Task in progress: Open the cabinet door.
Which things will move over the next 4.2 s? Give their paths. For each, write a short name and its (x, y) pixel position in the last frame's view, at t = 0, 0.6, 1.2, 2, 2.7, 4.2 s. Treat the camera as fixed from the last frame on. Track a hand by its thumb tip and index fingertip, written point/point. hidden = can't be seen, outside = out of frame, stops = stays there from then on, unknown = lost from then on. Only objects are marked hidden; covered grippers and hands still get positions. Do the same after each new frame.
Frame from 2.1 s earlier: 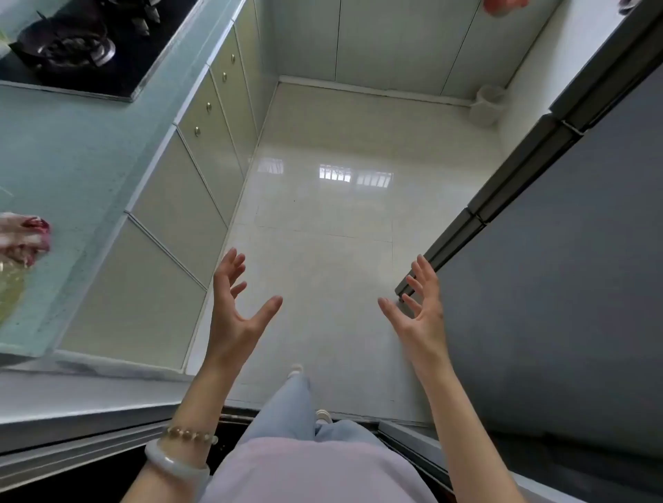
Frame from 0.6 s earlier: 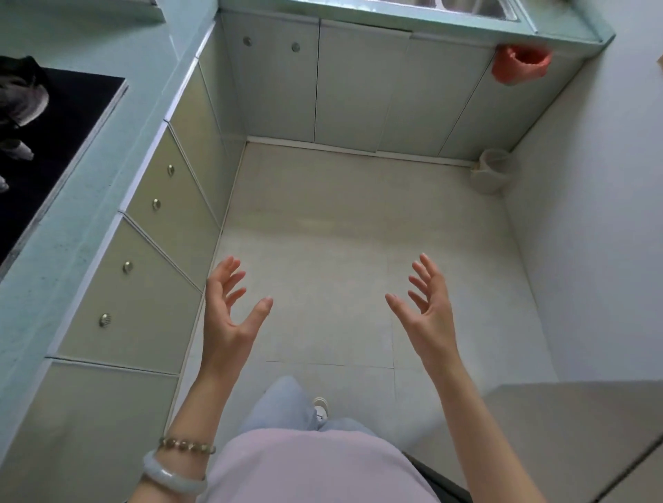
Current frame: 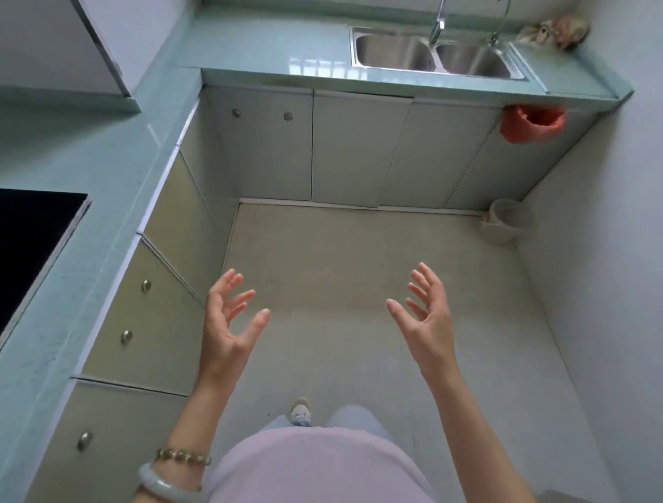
left hand: (268, 311)/(240, 269) (321, 179)/(298, 152) (321, 128)/(299, 105) (247, 83)/(219, 73) (245, 100)/(217, 101) (232, 182)/(212, 181)
right hand: (387, 301)/(416, 262) (406, 167)/(423, 141) (384, 104)/(389, 85) (292, 54)/(288, 38) (248, 59)/(234, 47) (233, 151)/(220, 137)

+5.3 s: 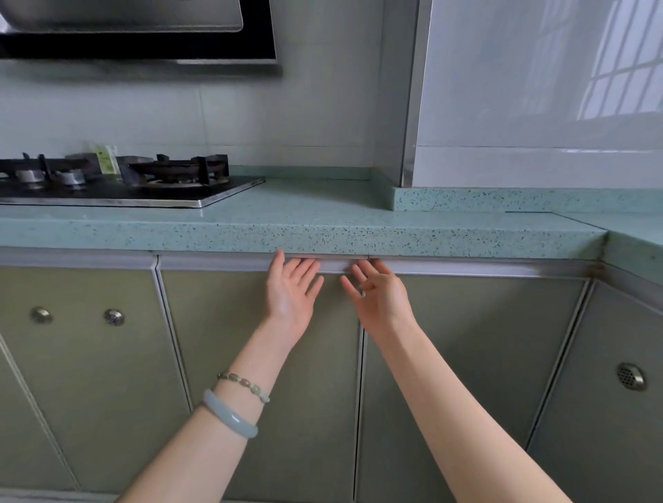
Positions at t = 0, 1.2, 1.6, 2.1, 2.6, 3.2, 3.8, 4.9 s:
olive-green cabinet door with silver frame: (271, 384) (241, 464) outside outside (86, 458) stops
gray-green cabinet door with silver frame: (461, 379) (461, 379) (461, 379) (461, 379) (461, 379) (461, 379) (459, 399) (639, 500)
left hand: (284, 250)/(302, 258) (251, 403)/(241, 348) outside/(89, 463) outside outside (369, 374)/(339, 338) (381, 400)/(367, 378) outside
right hand: (358, 287)/(371, 264) (341, 362)/(304, 329) (197, 419)/(100, 409) outside (109, 411)/(51, 365) (364, 321)/(350, 302) (377, 343)/(370, 334) outside

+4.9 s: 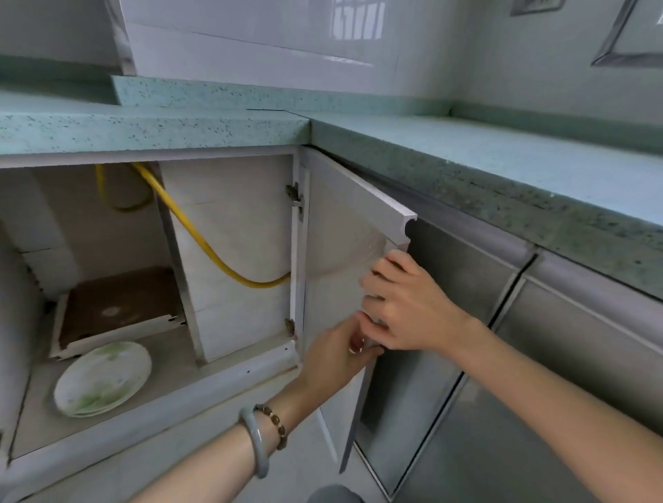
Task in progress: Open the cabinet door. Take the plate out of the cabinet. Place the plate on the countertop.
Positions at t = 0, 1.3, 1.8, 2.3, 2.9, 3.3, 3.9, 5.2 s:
gray-green cabinet door with silver frame: (342, 296) (337, 335) stops
white plate with green floral pattern: (104, 378) (104, 378) (104, 378) (104, 378) (108, 377) (108, 378) (86, 374) hidden
left hand: (384, 344)/(373, 334) (155, 391)/(107, 348) (24, 420)/outside (54, 398)/(29, 405) (75, 407)/(68, 398) (77, 417)/(65, 399) (37, 415)/(22, 411) unknown
right hand: (355, 300)/(376, 303) (216, 341)/(223, 297) (151, 361)/(159, 337) (135, 357)/(141, 349) (131, 379)/(152, 363) (138, 380)/(150, 365) (127, 370)/(138, 352) unknown

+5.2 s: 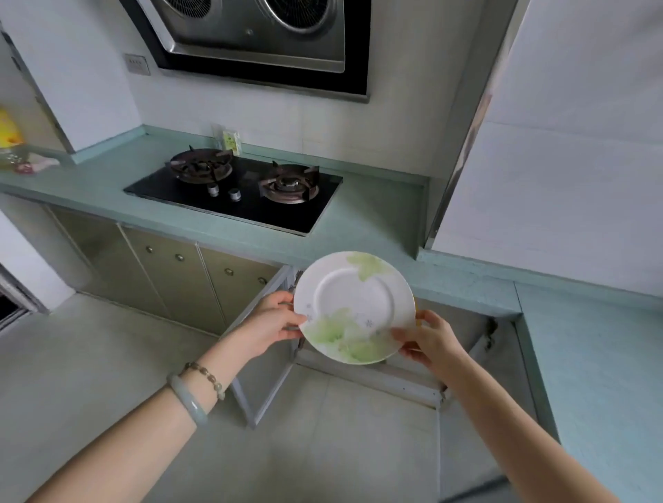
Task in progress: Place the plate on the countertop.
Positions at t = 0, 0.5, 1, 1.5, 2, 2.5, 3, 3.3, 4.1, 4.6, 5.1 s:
white plate with green floral pattern: (354, 307) (344, 316) (288, 330) (85, 341) outside outside outside outside (87, 136) (117, 150) (119, 156)
left hand: (305, 322)/(306, 307) (282, 332)/(286, 317) (221, 355)/(229, 332) (12, 394)/(15, 367) outside outside outside outside (72, 151)/(80, 147) (101, 162)/(107, 161) (105, 168)/(110, 166)
right hand: (391, 338)/(403, 322) (396, 351)/(409, 331) (353, 351)/(359, 336) (175, 338)/(182, 323) (9, 292)/(24, 279) (6, 222)/(18, 214) (23, 177)/(32, 172) (28, 163)/(41, 160) (109, 151)/(115, 148) (135, 166)/(143, 166) (137, 173)/(144, 171)

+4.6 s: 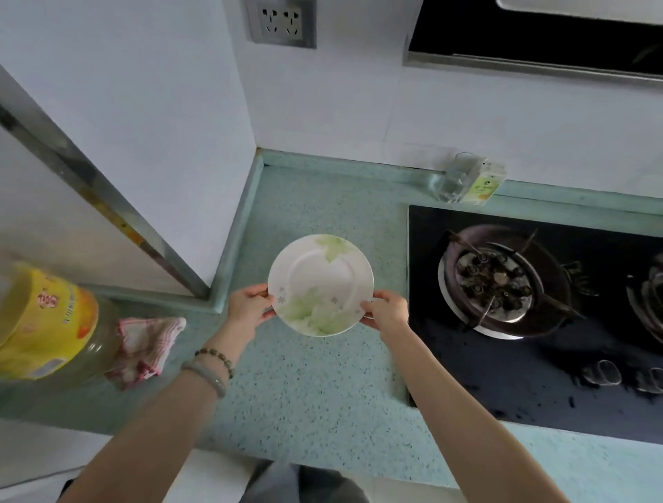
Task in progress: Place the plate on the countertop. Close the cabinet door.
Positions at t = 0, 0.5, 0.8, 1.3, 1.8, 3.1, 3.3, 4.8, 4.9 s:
left hand: (274, 302)/(274, 288) (271, 302)/(272, 289) (270, 289)/(260, 274) (345, 299)/(332, 203) outside/(617, 397) unknown
right hand: (362, 307)/(366, 297) (356, 311)/(360, 299) (356, 301)/(371, 284) (392, 290)/(463, 241) outside unknown

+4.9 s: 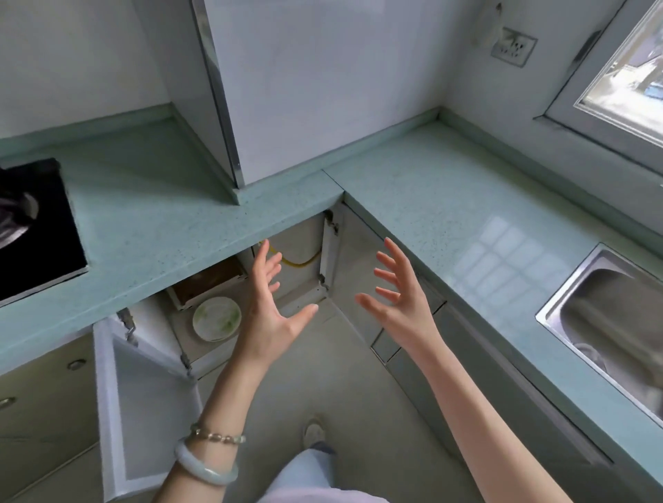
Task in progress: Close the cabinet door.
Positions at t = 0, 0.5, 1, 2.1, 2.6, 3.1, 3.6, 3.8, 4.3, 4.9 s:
olive-green cabinet door with silver frame: (145, 410) (145, 410) (145, 410) (145, 410) (145, 410) (145, 410) (167, 411) (167, 411) (211, 395) (228, 346)
left hand: (317, 310)/(269, 242) (288, 263)/(231, 217) (219, 358)/(122, 370) (244, 360)/(208, 357) (244, 369)/(214, 366) (195, 427)/(162, 454) (176, 446)/(127, 501) (173, 453)/(133, 493) (231, 409)/(229, 417) (266, 319)/(233, 321)
right hand: (357, 295)/(386, 237) (318, 238)/(326, 188) (232, 300)/(199, 252) (263, 329)/(256, 303) (253, 337)/(246, 311) (193, 405)/(165, 394) (151, 474)/(113, 497) (150, 473)/(113, 497) (223, 403)/(205, 409) (260, 308)/(251, 306)

